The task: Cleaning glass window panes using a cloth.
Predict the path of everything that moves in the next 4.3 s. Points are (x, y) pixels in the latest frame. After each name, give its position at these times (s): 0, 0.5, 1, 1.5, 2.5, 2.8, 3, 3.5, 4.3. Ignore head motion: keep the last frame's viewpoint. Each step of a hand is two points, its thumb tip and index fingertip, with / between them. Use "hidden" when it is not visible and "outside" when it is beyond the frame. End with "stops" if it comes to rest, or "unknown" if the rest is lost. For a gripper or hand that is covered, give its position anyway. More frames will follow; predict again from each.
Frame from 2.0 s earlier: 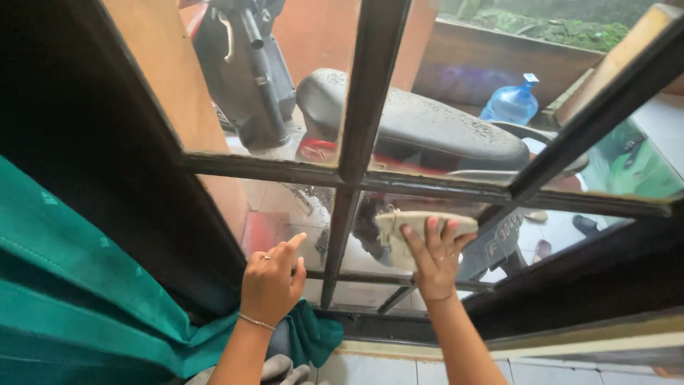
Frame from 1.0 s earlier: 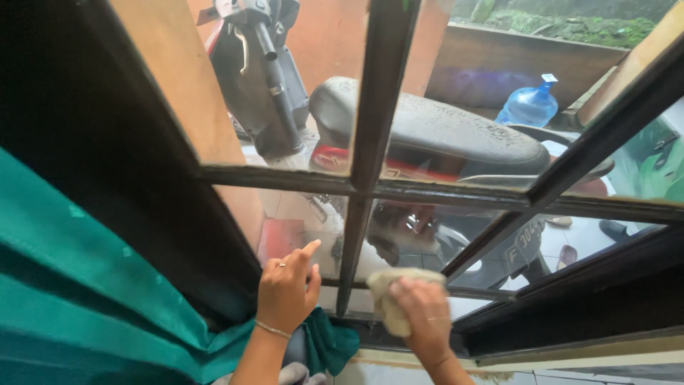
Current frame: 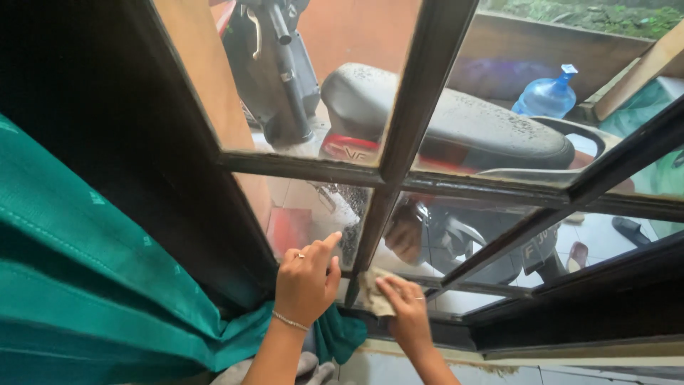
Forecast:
beige cleaning cloth: (377, 291) (400, 253) (370, 301) (463, 244) (439, 262) (403, 247) (389, 272) (392, 325) (424, 282)
right hand: (394, 311)/(379, 281) (403, 265)/(387, 247) (390, 308)/(370, 286) (467, 253)/(447, 234) (426, 272)/(430, 249) (407, 256)/(389, 238) (389, 282)/(377, 265) (419, 334)/(395, 310) (423, 298)/(413, 277)

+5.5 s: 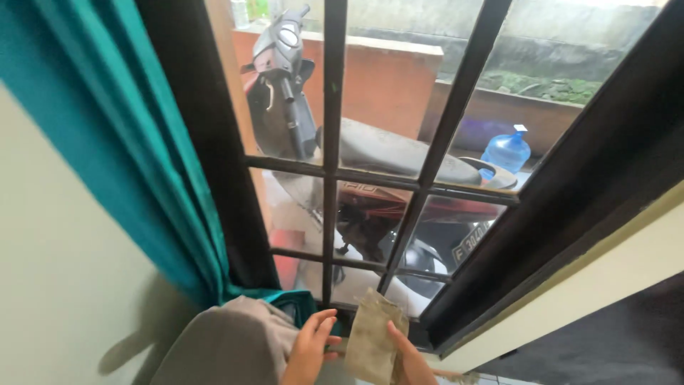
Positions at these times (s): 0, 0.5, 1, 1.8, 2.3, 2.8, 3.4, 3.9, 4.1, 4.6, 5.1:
beige cleaning cloth: (374, 338) (318, 350) (301, 284) (277, 196) (277, 228) (280, 246) (297, 233) (288, 237) (300, 196) (302, 253) (298, 214)
left hand: (327, 321)/(333, 315) (296, 330)/(301, 331) (291, 292)/(282, 284) (245, 228)/(243, 203) (252, 227)/(250, 200) (251, 230)/(248, 202) (257, 235)/(257, 205) stops
right hand: (388, 329)/(366, 325) (322, 354)/(320, 343) unknown

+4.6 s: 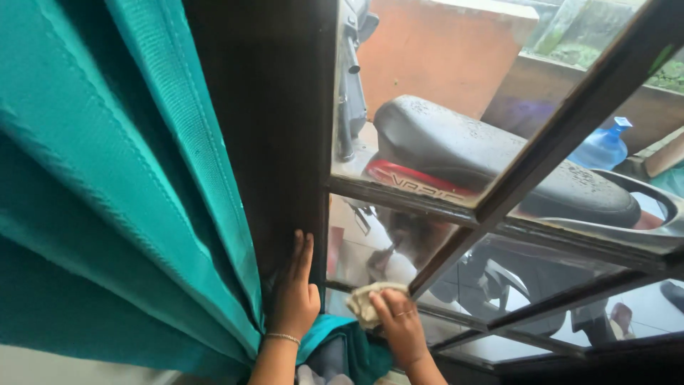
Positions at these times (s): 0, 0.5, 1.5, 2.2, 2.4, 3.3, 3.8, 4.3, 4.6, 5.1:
beige cleaning cloth: (372, 303) (394, 271) (338, 257) (359, 230) (337, 275) (375, 311) (343, 262) (414, 268) (412, 289) (412, 253)
left hand: (307, 284)/(308, 233) (308, 285)/(309, 238) (309, 286)/(311, 240) (309, 281)/(303, 266) (309, 285)/(305, 270) (336, 287)/(389, 292) (362, 265)/(326, 258) (419, 287)/(415, 267) (420, 302)/(412, 289) (423, 258)/(412, 245)
right hand: (383, 313)/(373, 293) (396, 288)/(395, 258) (353, 257)/(340, 241) (373, 239)/(358, 218) (348, 274)/(338, 259) (374, 308)/(409, 262) (521, 233)/(521, 213) (497, 225)/(485, 216) (462, 170)/(455, 135) (465, 184)/(438, 183)

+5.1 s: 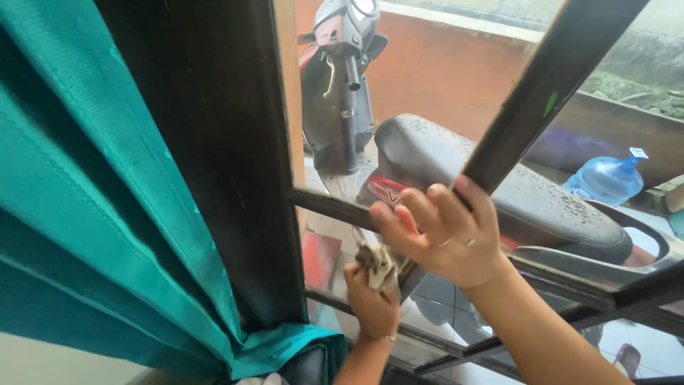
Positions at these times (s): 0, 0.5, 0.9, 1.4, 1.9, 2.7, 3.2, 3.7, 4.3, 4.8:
beige cleaning cloth: (377, 267) (360, 304) (351, 264) (340, 302) (336, 257) (337, 283) (352, 358) outside outside outside
left hand: (388, 273)/(378, 260) (352, 293)/(345, 300) (354, 260)/(329, 260) (335, 295)/(329, 304) (344, 256)/(336, 251) (333, 304)/(304, 282) outside/(319, 333) outside outside outside
right hand: (408, 205)/(376, 202) (396, 207)/(376, 198) (404, 212)/(384, 202) (405, 212)/(384, 200) (402, 213)/(384, 204) (393, 263)/(388, 256) outside/(363, 351) outside outside outside

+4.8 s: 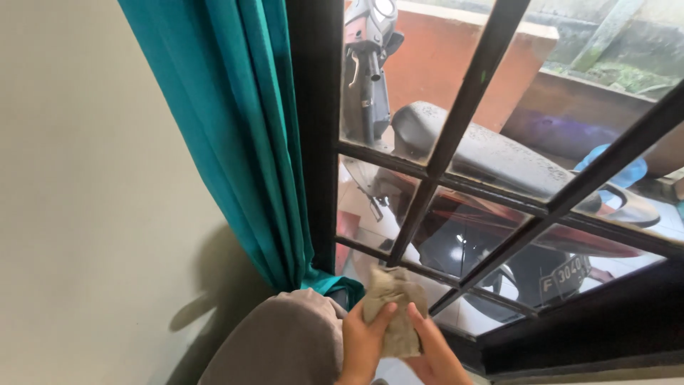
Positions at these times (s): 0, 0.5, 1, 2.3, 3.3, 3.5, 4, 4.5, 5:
beige cleaning cloth: (393, 310) (378, 259) (363, 171) (340, 206) (335, 207) (336, 219) (331, 244) (374, 204) (355, 252)
left hand: (389, 301)/(388, 297) (356, 261)/(355, 246) (327, 254)/(303, 217) (330, 257)/(303, 220) (329, 258)/(302, 219) (327, 258)/(302, 217) (327, 262)/(302, 219) (330, 264)/(306, 222) (328, 257)/(303, 215)
right hand: (414, 307)/(394, 302) (375, 269)/(379, 257) (373, 178)/(365, 164) (348, 213)/(347, 190) (345, 215)/(340, 195) (345, 227)/(338, 206) (342, 244)/(337, 228) (383, 211)/(377, 190) (367, 260)/(359, 236)

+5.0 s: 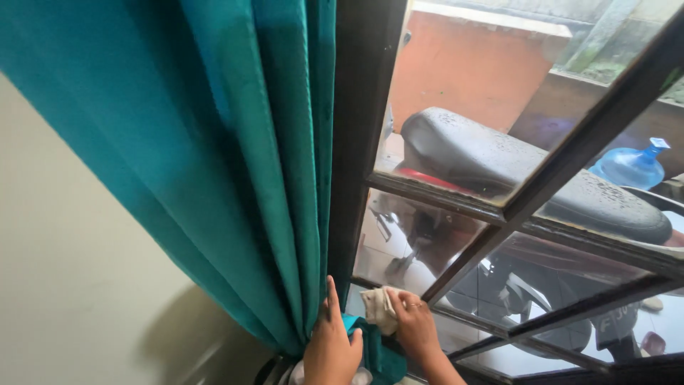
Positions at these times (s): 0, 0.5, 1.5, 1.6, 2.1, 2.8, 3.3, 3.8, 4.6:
beige cleaning cloth: (384, 308) (403, 238) (410, 250) (397, 259) (391, 281) (364, 281) (391, 221) (372, 291) (401, 266)
left hand: (359, 330)/(324, 272) (358, 324)/(322, 269) (357, 328)/(324, 272) (357, 326)/(324, 271) (360, 326)/(327, 269) (359, 325)/(326, 275) (359, 325)/(328, 276) (358, 320)/(329, 280) (356, 316)/(320, 267)
right hand: (399, 318)/(389, 288) (412, 245)/(398, 224) (433, 261)/(426, 232) (417, 263)/(408, 242) (406, 278)/(396, 262) (373, 288)/(369, 278) (413, 221)/(399, 198) (378, 295)/(370, 277) (412, 265)/(410, 258)

